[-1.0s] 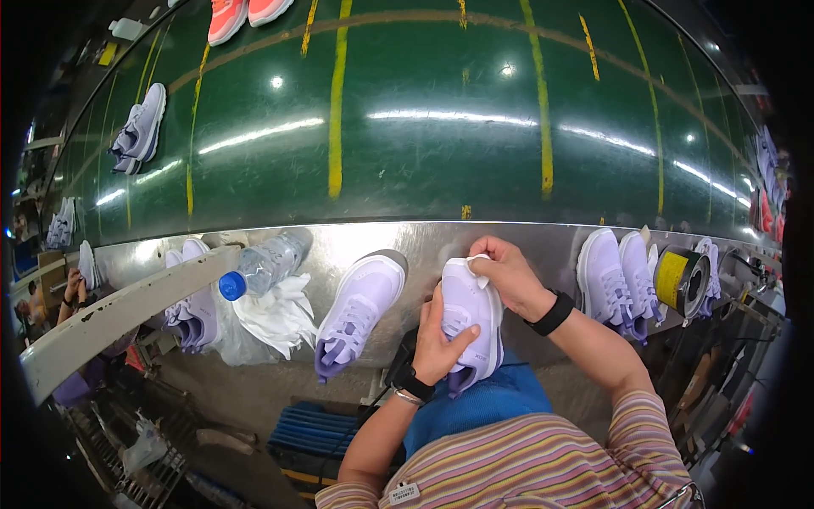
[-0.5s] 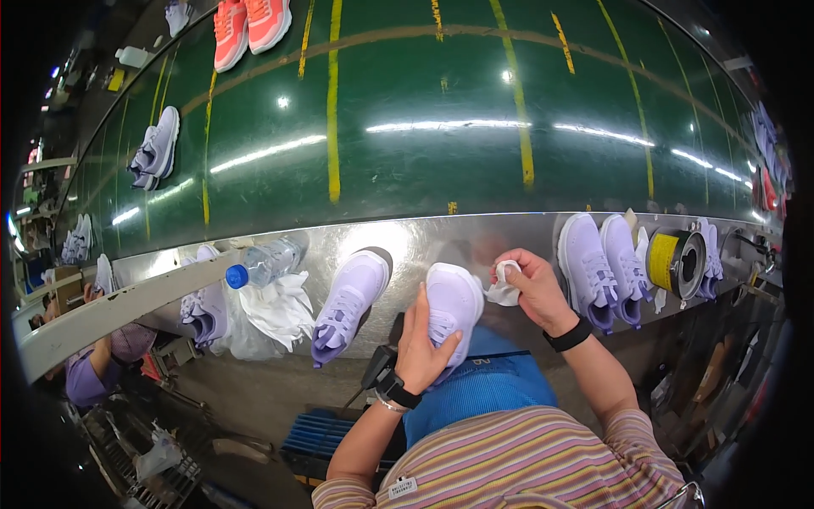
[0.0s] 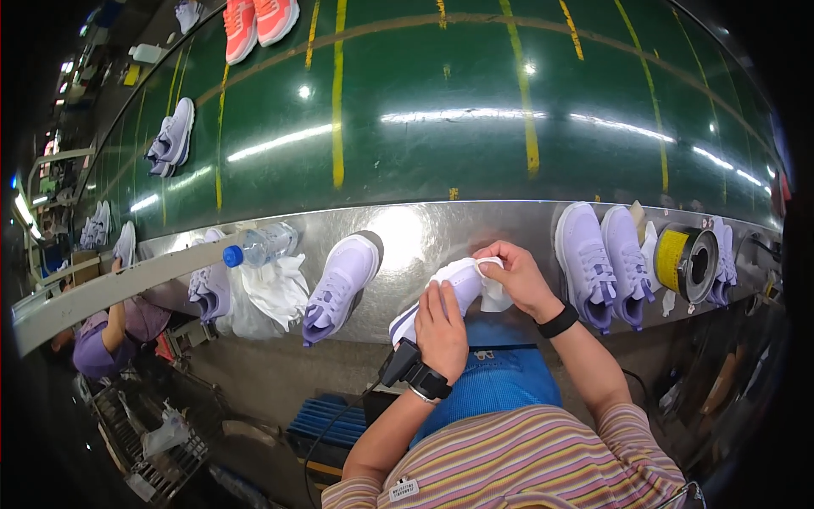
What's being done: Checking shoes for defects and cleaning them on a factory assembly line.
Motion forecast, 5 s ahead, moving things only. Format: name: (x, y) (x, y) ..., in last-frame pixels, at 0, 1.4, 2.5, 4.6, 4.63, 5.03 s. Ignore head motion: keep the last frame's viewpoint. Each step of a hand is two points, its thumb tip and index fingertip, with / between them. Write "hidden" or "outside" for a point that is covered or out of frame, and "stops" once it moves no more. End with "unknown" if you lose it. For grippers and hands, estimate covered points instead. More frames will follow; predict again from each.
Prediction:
lavender sneaker: (439, 295) (447, 290) (454, 249) (428, 265) (429, 264) (433, 277)
lavender sneaker: (340, 286) (352, 279) (382, 257) (379, 269) (378, 268) (372, 275)
left hand: (452, 317)/(443, 282) (334, 310)/(326, 275) (365, 297)/(373, 274) (367, 292)/(351, 261) (361, 286)/(355, 261) (344, 286)/(347, 260)
right hand: (480, 265)/(477, 259) (431, 325)/(459, 290) (466, 284)/(459, 264) (432, 293)/(449, 244) (433, 288)/(447, 243) (445, 290)/(450, 247)

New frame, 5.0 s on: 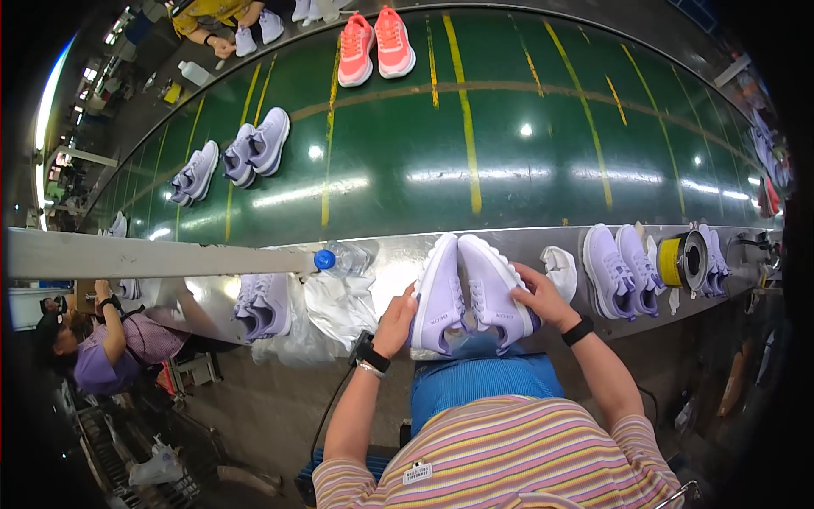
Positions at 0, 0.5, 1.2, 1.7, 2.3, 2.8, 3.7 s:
lavender sneaker: (493, 290) (497, 281) (501, 273) (502, 253) (500, 242) (474, 286) (490, 325)
lavender sneaker: (438, 294) (429, 274) (430, 272) (429, 265) (431, 248) (409, 249) (469, 269)
left hand: (414, 302)/(412, 283) (423, 313)/(406, 277) (424, 309)/(411, 274) (400, 250)/(423, 261) (400, 238)/(427, 235) (383, 250)/(409, 243) (446, 261)/(460, 256)
right hand: (509, 294)/(506, 265) (511, 309)/(514, 264) (512, 300)/(519, 256) (518, 230)/(504, 237) (523, 225)/(500, 224) (492, 277)/(475, 278) (569, 267)/(569, 265)

